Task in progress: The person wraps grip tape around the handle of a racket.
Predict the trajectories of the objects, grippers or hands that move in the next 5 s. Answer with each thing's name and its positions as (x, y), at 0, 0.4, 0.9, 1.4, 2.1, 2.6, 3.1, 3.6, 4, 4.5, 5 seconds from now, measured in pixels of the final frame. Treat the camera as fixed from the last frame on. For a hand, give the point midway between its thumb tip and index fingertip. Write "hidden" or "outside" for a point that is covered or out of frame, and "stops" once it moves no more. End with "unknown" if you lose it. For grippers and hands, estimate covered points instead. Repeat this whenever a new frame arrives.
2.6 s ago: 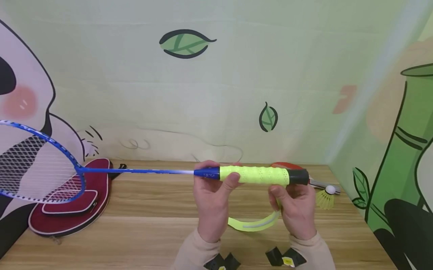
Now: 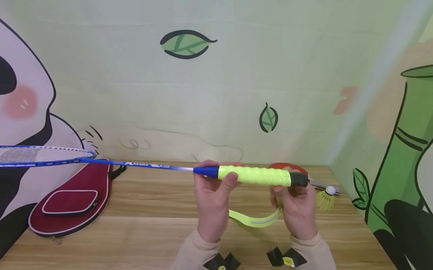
blue badminton racket: (157, 166) (157, 166) (157, 166) (156, 167) (154, 170) (154, 168) (152, 168) (150, 169) stops

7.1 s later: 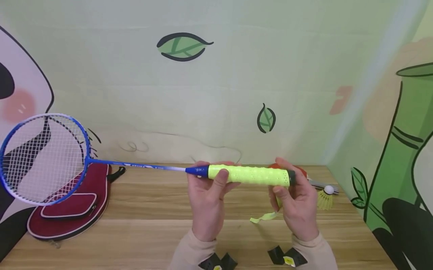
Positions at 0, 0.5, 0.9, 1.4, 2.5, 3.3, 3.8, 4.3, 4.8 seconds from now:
right hand: (267, 171) (272, 177) (269, 177) (268, 174) (269, 182) (267, 172) (268, 173) (271, 176) (270, 168)

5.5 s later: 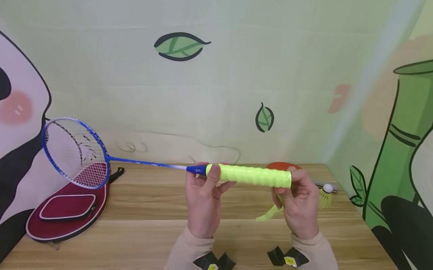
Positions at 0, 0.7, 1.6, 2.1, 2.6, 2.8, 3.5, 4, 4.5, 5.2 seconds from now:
blue badminton racket: (157, 164) (157, 166) (156, 171) (158, 172) (158, 169) (159, 170) (160, 170) (161, 170) (165, 169) (166, 164)
neon yellow grip tape: (250, 175) (252, 171) (252, 174) (253, 169) (254, 176) (252, 176) (254, 172) (252, 176) (256, 170) (257, 178)
right hand: (270, 179) (270, 169) (270, 169) (269, 169) (269, 176) (267, 171) (267, 171) (266, 174) (269, 169) (266, 176)

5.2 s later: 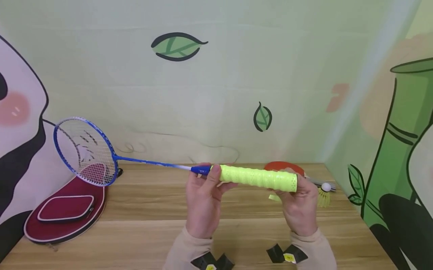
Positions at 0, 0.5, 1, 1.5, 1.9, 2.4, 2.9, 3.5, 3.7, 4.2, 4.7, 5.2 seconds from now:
blue badminton racket: (164, 164) (165, 168) (160, 169) (160, 167) (158, 169) (159, 171) (154, 173) (156, 173) (156, 174) (157, 174) (157, 174) (152, 177)
neon yellow grip tape: (254, 177) (256, 171) (253, 170) (257, 174) (252, 173) (254, 169) (252, 172) (255, 170) (255, 170) (255, 172) (255, 168) (251, 167)
right hand: (264, 175) (265, 168) (268, 165) (266, 171) (265, 174) (266, 167) (263, 168) (265, 168) (266, 168) (263, 170) stops

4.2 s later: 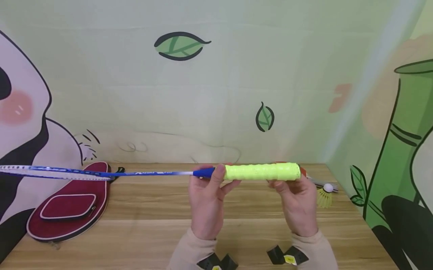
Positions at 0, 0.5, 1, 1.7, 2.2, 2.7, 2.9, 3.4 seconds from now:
neon yellow grip tape: (258, 172) (258, 168) (254, 167) (259, 173) (263, 178) (255, 175) (259, 178) (261, 183)
left hand: (216, 164) (218, 165) (216, 163) (220, 166) (225, 166) (219, 164) (220, 164) (226, 170)
right hand: (266, 170) (268, 172) (266, 171) (273, 163) (276, 171) (266, 168) (266, 172) (259, 179)

